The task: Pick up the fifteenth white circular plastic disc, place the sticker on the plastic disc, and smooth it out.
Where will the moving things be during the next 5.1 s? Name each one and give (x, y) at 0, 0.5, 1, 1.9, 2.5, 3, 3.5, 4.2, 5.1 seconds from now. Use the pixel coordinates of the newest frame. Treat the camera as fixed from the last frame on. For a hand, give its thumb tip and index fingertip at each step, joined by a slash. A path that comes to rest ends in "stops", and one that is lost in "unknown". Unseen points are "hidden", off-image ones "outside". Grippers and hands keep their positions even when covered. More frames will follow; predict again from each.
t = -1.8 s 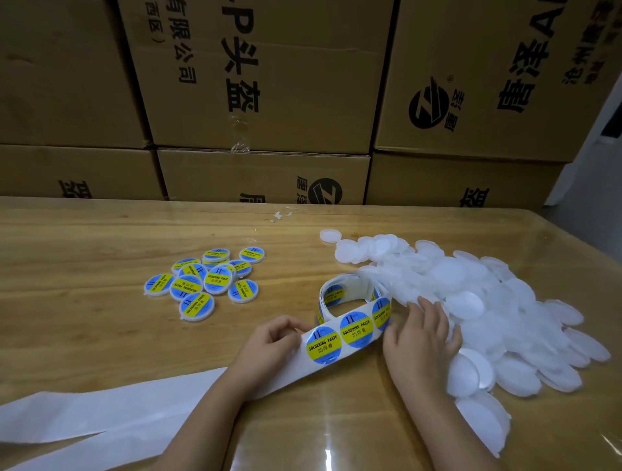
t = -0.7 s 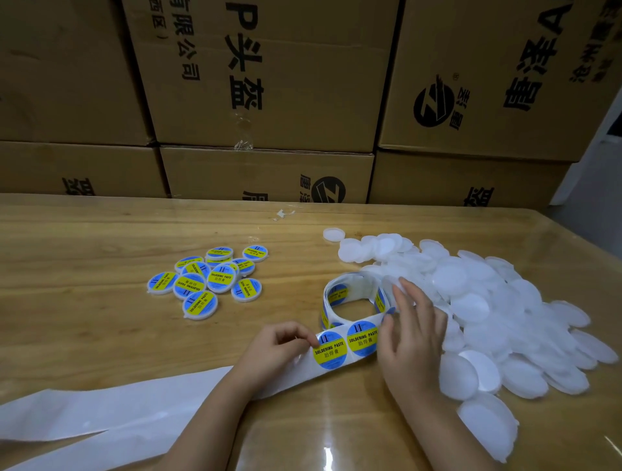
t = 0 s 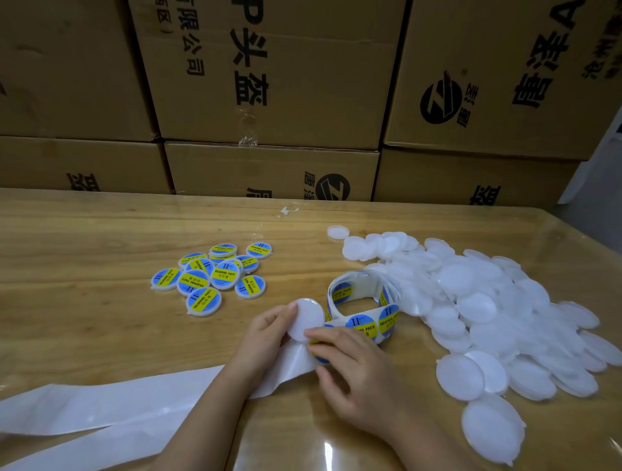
white plastic disc: (305, 320) (308, 316) (317, 308) (324, 329) (334, 327) (329, 325) (311, 305) (336, 314) (341, 317)
round blue and yellow sticker: (324, 353) (326, 357) (327, 355) (318, 367) (311, 366) (316, 373) (353, 344) (354, 313) (343, 320)
round blue and yellow sticker: (361, 330) hidden hidden hidden hidden hidden hidden (366, 364) (366, 364)
left hand: (299, 305)/(306, 323) (298, 297)/(310, 318) (312, 309)/(302, 320) (319, 313)/(308, 335) (331, 322)/(319, 338) (323, 317)/(307, 339) (299, 306)/(298, 326) (331, 323)/(333, 327) (332, 327)/(340, 328)
right hand: (319, 362)/(311, 348) (343, 345)/(329, 316) (341, 339)/(328, 336) (332, 350)/(321, 347) (325, 349)/(312, 344) (326, 354)/(320, 355) (350, 329)/(345, 328) (368, 314)/(368, 310) (355, 321)/(356, 321)

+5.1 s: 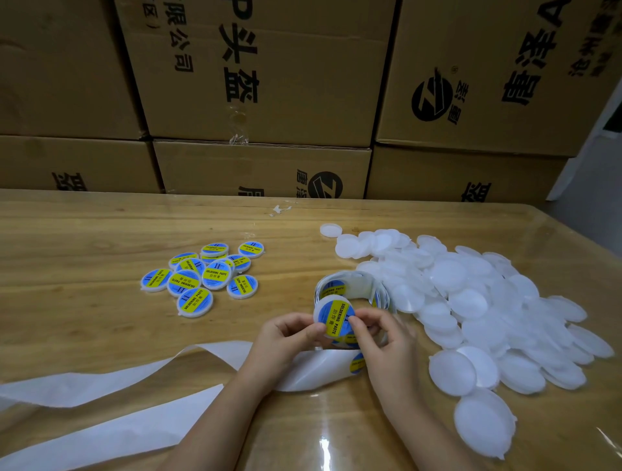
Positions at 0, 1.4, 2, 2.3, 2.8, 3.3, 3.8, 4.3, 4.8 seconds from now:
white plastic disc: (333, 316) (334, 321) (337, 336) (337, 345) (322, 325) (331, 335) (335, 343) (330, 323) (325, 329)
round blue and yellow sticker: (336, 319) (337, 323) (338, 337) (337, 346) (322, 325) (332, 335) (335, 344) (330, 323) (325, 329)
left hand: (325, 326)/(333, 326) (328, 336)/(329, 342) (322, 332)/(323, 343) (327, 328)/(327, 348) (312, 310)/(325, 320) (318, 327)/(317, 341) (325, 324)/(329, 337) (321, 319)/(323, 326) (317, 312)/(330, 319)
right hand: (348, 320)/(349, 319) (342, 323)/(356, 314) (318, 339)/(337, 318) (336, 325)/(343, 333) (335, 329)/(334, 307) (317, 340)/(331, 313) (350, 321)/(344, 329) (322, 335)/(336, 304) (334, 333)/(330, 307)

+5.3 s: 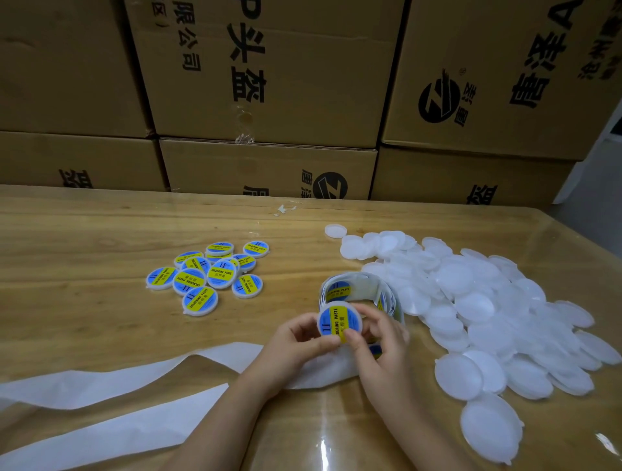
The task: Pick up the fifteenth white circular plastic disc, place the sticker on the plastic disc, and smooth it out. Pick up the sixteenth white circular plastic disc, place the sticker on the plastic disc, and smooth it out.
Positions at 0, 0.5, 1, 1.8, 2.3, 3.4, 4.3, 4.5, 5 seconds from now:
white plastic disc: (339, 322) (339, 320) (334, 330) (339, 326) (334, 331) (239, 294) (250, 283) stops
round blue and yellow sticker: (339, 322) (339, 320) (334, 330) (339, 326) (334, 331) (239, 293) (250, 282) stops
left hand: (337, 340)/(341, 329) (331, 326)/(331, 301) (330, 322)/(335, 306) (328, 319)/(339, 306) (329, 315)/(344, 311) (227, 298)/(216, 291) (273, 296)/(270, 295) (305, 295)/(317, 314) (359, 354)/(355, 354)
right hand: (344, 333)/(345, 311) (338, 332)/(347, 316) (340, 335)/(340, 319) (343, 335)/(344, 317) (343, 331)/(345, 325) (363, 319)/(351, 317) (393, 310)/(381, 302) (426, 316)/(417, 303) (402, 320)/(395, 308)

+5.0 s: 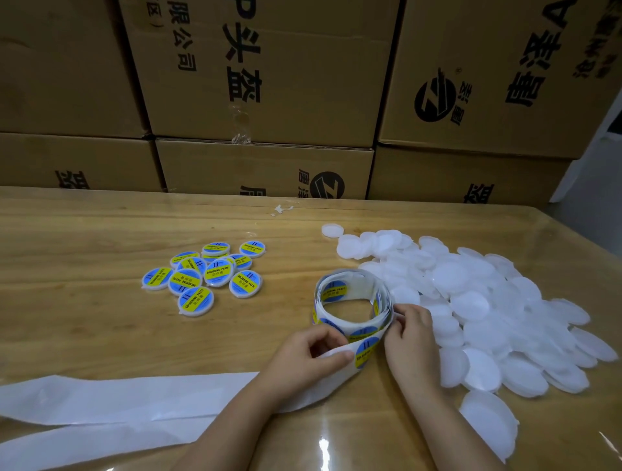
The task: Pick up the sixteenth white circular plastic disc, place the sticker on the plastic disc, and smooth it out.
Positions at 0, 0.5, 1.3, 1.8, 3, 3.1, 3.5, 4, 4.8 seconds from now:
white plastic disc: hidden hidden (375, 282) (320, 309) (321, 304) (323, 307) (316, 303) (326, 314) (327, 311)
round blue and yellow sticker: (366, 352) (356, 344) (352, 343) (354, 352) (327, 346) (326, 348) (326, 344) (323, 363) (309, 377)
left hand: (354, 354)/(350, 353) (335, 343)/(343, 335) (325, 334)/(337, 338) (308, 307)/(313, 314) (311, 308)/(305, 326) (314, 310)/(305, 326) (305, 306)/(304, 320) (319, 320)/(315, 329) (319, 316)/(314, 324)
right hand: (398, 320)/(391, 307) (406, 322)/(399, 304) (386, 310)/(382, 289) (340, 335)/(326, 332) (343, 329)/(345, 322) (341, 331)/(340, 319) (339, 337)/(336, 339) (332, 340)/(328, 342) (318, 352)/(305, 347)

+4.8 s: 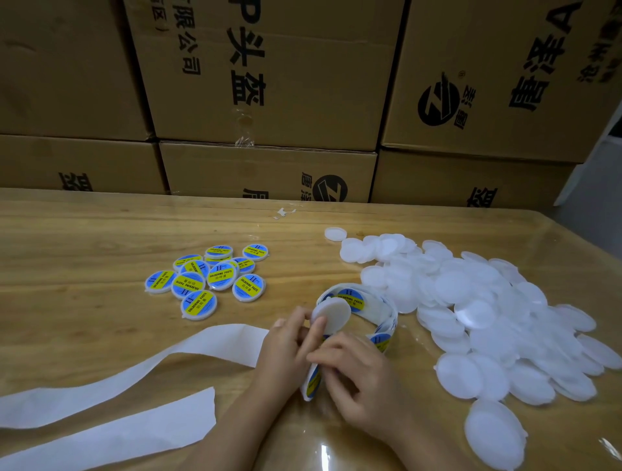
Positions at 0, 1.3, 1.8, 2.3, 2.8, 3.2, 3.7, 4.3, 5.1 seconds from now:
white plastic disc: (331, 316) (326, 302) (342, 318) (342, 317) (342, 320) (338, 320) (339, 320) (328, 310) (338, 330)
round blue and yellow sticker: (313, 383) (352, 317) (344, 320) (345, 320) (345, 323) (341, 323) (342, 323) (329, 310) (338, 330)
left hand: (323, 321)/(318, 329) (317, 311)/(323, 314) (331, 326)/(340, 324) (332, 328)/(338, 327) (334, 330)/(338, 330) (328, 327)/(331, 335) (328, 326)/(330, 334) (318, 316)/(326, 322) (325, 329)/(328, 341)
right hand: (322, 358)/(310, 352) (366, 323)/(364, 314) (355, 321)/(360, 315) (356, 321)/(359, 317) (355, 325)/(360, 320) (366, 320)/(353, 319) (367, 316)/(350, 312) (353, 331)/(345, 300) (356, 325)/(341, 303)

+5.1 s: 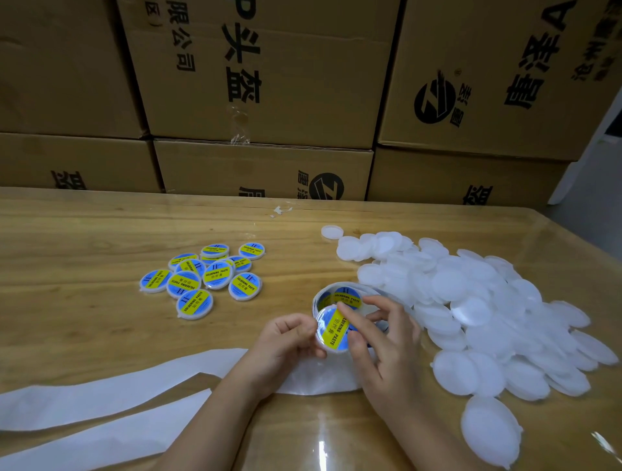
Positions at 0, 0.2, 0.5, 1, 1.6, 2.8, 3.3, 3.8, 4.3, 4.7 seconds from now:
white plastic disc: (335, 328) (338, 331) (333, 323) (333, 320) (336, 333) (331, 331) (324, 342) (323, 345) (325, 349) (316, 341)
round blue and yellow sticker: (335, 328) (338, 331) (333, 323) (333, 320) (336, 334) (331, 332) (325, 342) (324, 346) (326, 350) (316, 341)
left hand: (322, 328)/(325, 340) (323, 329)/(325, 343) (318, 324)/(317, 334) (318, 324)/(318, 330) (332, 331)/(327, 338) (331, 320)/(320, 336) (322, 316)/(313, 337) (322, 314)/(318, 339) (328, 316)/(317, 342) (331, 327)/(313, 341)
right hand: (353, 323)/(338, 301) (338, 329)/(324, 305) (330, 336)/(314, 313) (347, 327)/(344, 301) (354, 324)/(344, 314) (345, 323)/(340, 306) (317, 347)/(329, 312) (330, 331)/(329, 318) (331, 332)/(334, 330) (324, 344)/(324, 314)

